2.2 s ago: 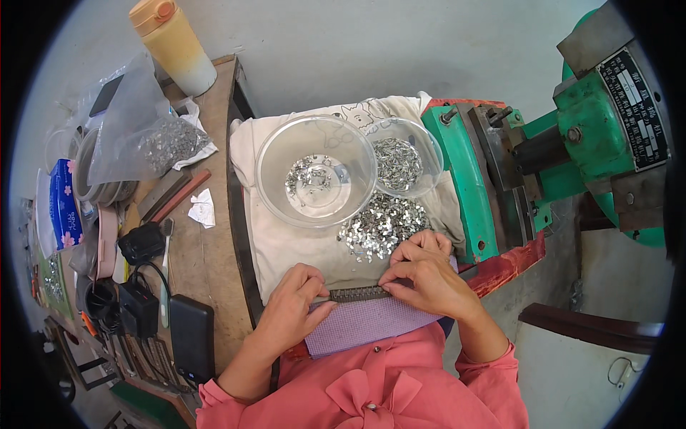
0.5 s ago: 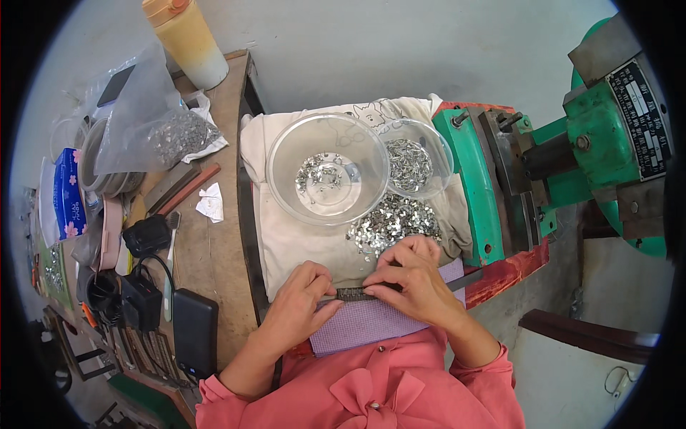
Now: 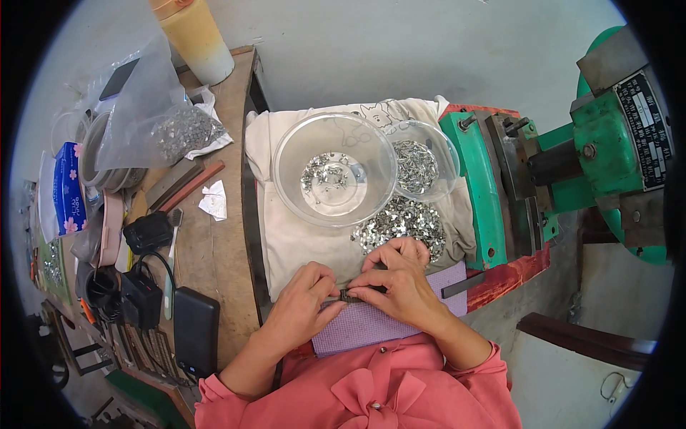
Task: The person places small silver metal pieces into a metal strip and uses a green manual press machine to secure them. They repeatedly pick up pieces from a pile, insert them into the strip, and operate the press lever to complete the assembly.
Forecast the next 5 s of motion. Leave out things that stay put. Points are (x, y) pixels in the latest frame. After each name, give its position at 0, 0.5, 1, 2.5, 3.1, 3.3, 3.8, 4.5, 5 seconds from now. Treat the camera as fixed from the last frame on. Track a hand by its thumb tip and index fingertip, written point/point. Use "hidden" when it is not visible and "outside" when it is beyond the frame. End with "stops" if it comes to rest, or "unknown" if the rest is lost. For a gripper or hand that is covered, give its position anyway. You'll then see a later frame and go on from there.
slotted metal strip: (352, 295) (350, 296) (350, 296) (363, 295) stops
right hand: (355, 295)/(356, 286) (350, 295)/(354, 285) (350, 295)/(354, 285) (399, 293)/(405, 283) (408, 289)/(412, 283) (414, 276)/(419, 270) (402, 289)/(406, 283) (407, 293)/(411, 286) (393, 306)/(394, 300)

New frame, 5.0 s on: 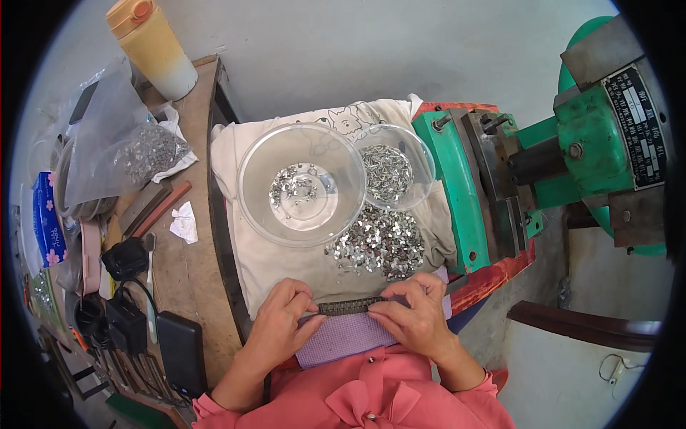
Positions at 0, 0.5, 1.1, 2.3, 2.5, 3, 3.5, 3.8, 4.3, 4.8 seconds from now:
slotted metal strip: (345, 307) (343, 309) (337, 310) (334, 310) (334, 309) (348, 308) (347, 306) (339, 307) (330, 307) (349, 306)
right hand: (374, 315)/(375, 310) (374, 313)/(370, 309) (350, 316)/(341, 296) (335, 310)/(338, 301) (337, 309)/(338, 299) (361, 283)/(364, 276) (397, 209)/(401, 202) (346, 298)/(346, 292) (335, 307)/(333, 301) (398, 304)/(402, 299)

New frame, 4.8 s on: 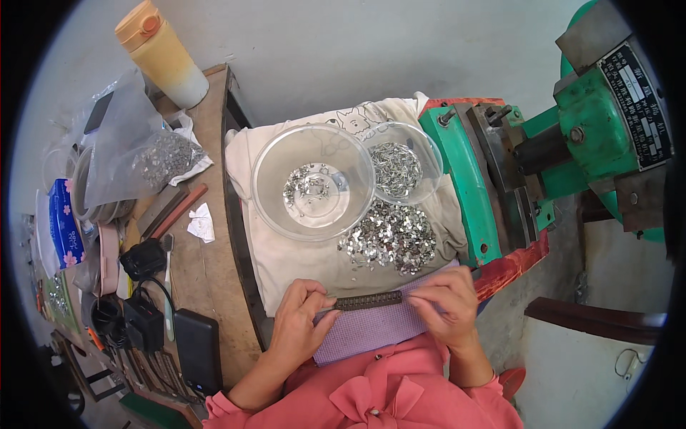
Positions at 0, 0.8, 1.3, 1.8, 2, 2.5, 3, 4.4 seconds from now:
flat dark metal bar: (457, 281) (459, 283) (459, 285) (459, 283) (459, 283) (460, 283) (461, 282) (365, 303)
left hand: (335, 315)/(329, 303) (332, 316)/(326, 306) (332, 314)/(326, 304) (333, 315)/(327, 301) (331, 315)/(325, 303) (332, 315)/(324, 300) (346, 331)/(364, 308) (329, 305)/(318, 308)
right hand: (412, 299)/(416, 293) (466, 283)/(474, 270) (462, 285)/(468, 277) (468, 285)/(473, 276) (466, 286)/(473, 275) (466, 290)/(473, 271) (463, 292)/(468, 275) (381, 310)/(380, 297)

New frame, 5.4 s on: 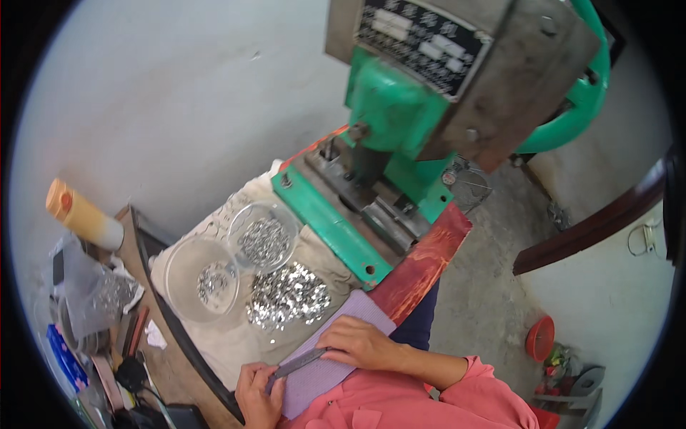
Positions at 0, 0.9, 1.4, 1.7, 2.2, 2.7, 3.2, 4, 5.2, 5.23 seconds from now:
slotted metal strip: (297, 366) (381, 293) (412, 244) (418, 256) (413, 255) (411, 253) (396, 243) hidden hidden hidden
flat dark metal bar: (297, 363) (383, 290) (415, 242) (422, 254) (417, 253) (414, 251) (396, 234) (401, 221) (393, 223) (393, 223)
left hand: (281, 379)/(274, 369) (344, 300)/(352, 285) (380, 231)/(386, 222) (390, 239)/(397, 231) (389, 255)/(405, 234) (380, 257)/(400, 231) (373, 253)/(392, 225) (394, 260)/(405, 230) (396, 262)/(362, 209) (397, 262)/(361, 209)
right hand: (324, 358)/(317, 344) (403, 299)/(407, 287) (421, 259)/(431, 247) (425, 274)/(434, 262) (418, 270)/(424, 257) (419, 269)/(424, 256) (399, 257)/(405, 238) (408, 213)/(402, 206) (546, 170)/(554, 155) (562, 167)/(569, 155)

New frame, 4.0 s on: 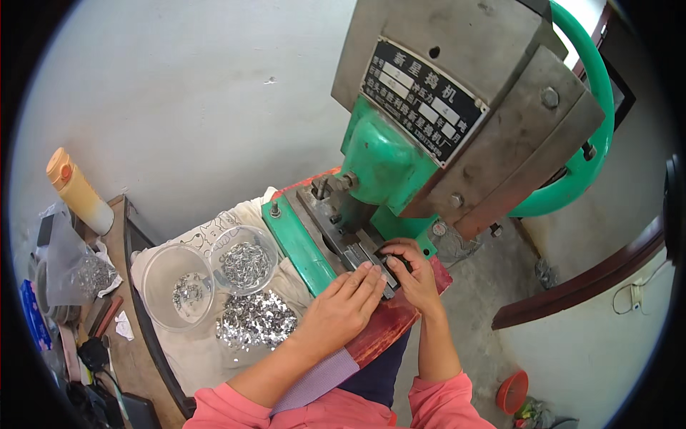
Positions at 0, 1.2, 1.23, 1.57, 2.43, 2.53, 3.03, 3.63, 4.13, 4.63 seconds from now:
flat dark metal bar: (377, 268) (370, 270) (370, 270) (371, 270) (358, 245) (352, 243) stops
green press handwheel: (595, 145) (595, 145) (595, 145) (601, 104) (599, 81) (594, 78) (600, 62) (606, 73) (615, 80) (612, 77)
grooved steel die block: (370, 266) (366, 271) (367, 271) (367, 271) (354, 247) (348, 246) stops
left hand: (364, 305)/(379, 278) (366, 307)/(341, 252) (368, 307)/(340, 251) (374, 307)/(338, 250) (362, 269)/(332, 219) (357, 266)/(326, 216) (358, 263)/(328, 214) (355, 265)/(326, 213) (361, 264)/(329, 213) unknown
right hand: (387, 261)/(382, 253) (530, 234)/(541, 219) (547, 232)/(557, 219) (592, 175)/(579, 163) (605, 88)/(594, 95) (601, 87)/(589, 93) (605, 63)/(596, 59) (613, 113)/(606, 104) (605, 157)/(600, 151) (603, 85)/(594, 76)

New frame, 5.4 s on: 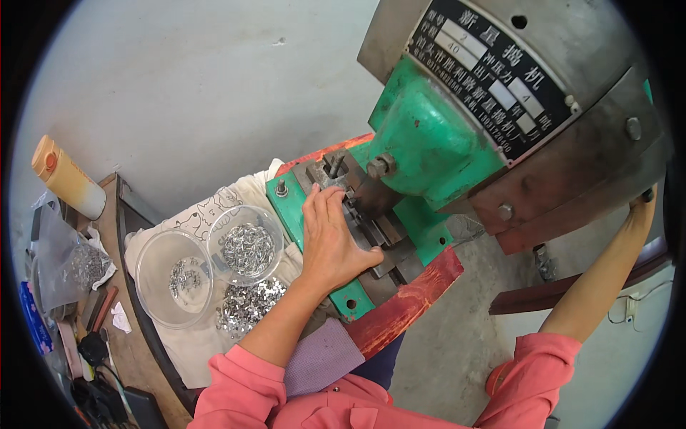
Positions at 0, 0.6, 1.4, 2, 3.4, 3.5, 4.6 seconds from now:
flat dark metal bar: (366, 225) (382, 251) (386, 258) (385, 237) (390, 250) (390, 250) (401, 346)
green press handwheel: (647, 92) (640, 102) (643, 144) (580, 216) stops
grooved steel die block: (362, 231) (381, 257) stops
left hand: (371, 249)/(340, 193) (379, 282)/(352, 224) (381, 297)/(371, 242) (386, 286)/(393, 256) (395, 293)/(404, 264) (395, 293)/(405, 263) (383, 339)/(382, 327)
right hand: (641, 119)/(631, 106) (645, 114)/(632, 111) (608, 188)/(597, 182) (413, 229)/(412, 227) (412, 282)/(417, 280) (412, 281)/(416, 277) (409, 352)/(413, 334)

